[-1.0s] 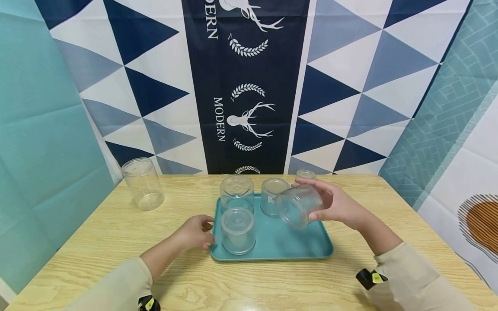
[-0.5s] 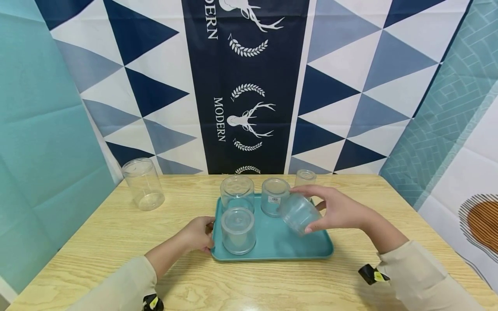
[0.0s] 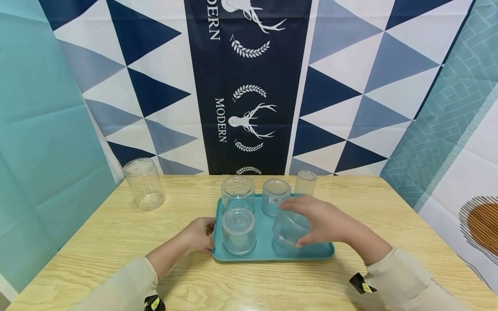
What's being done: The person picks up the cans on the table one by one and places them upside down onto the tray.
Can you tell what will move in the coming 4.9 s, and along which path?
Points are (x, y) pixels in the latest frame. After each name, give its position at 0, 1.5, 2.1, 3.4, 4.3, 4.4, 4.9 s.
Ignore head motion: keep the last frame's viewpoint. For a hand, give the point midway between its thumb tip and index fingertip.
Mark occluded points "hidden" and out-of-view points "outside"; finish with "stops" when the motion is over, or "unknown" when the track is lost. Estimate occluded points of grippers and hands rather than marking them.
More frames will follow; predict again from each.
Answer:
left hand: (225, 234) (225, 235) (224, 231) (193, 196) (161, 182) (159, 180) (151, 170)
right hand: (295, 226) (283, 232) (279, 223) (226, 218) (189, 225) (187, 224) (180, 217)

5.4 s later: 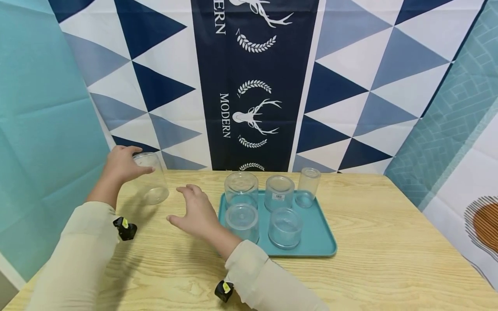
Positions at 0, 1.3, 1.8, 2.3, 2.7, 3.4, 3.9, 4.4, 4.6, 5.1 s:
tall clear plastic can: (150, 178) (148, 179) (158, 179) (166, 180) (167, 178) (167, 173) (172, 172) (187, 173) (198, 173) (224, 182)
left hand: (154, 159) (158, 156) (167, 161) (172, 161) (174, 161) (173, 161) (176, 161) (189, 166) (196, 170) (222, 183)
right hand: (181, 202) (187, 199) (187, 199) (194, 193) (197, 192) (221, 186) (239, 186) (257, 179) (264, 174) (267, 176)

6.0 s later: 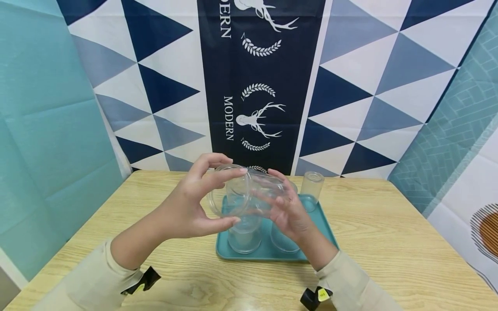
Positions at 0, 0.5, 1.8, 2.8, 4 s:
tall clear plastic can: (249, 192) (265, 189) (322, 190) (357, 189) (323, 214)
left hand: (250, 197) (245, 194) (222, 202) (233, 234) (233, 236)
right hand: (279, 181) (294, 180) (352, 181) (381, 176) (323, 205)

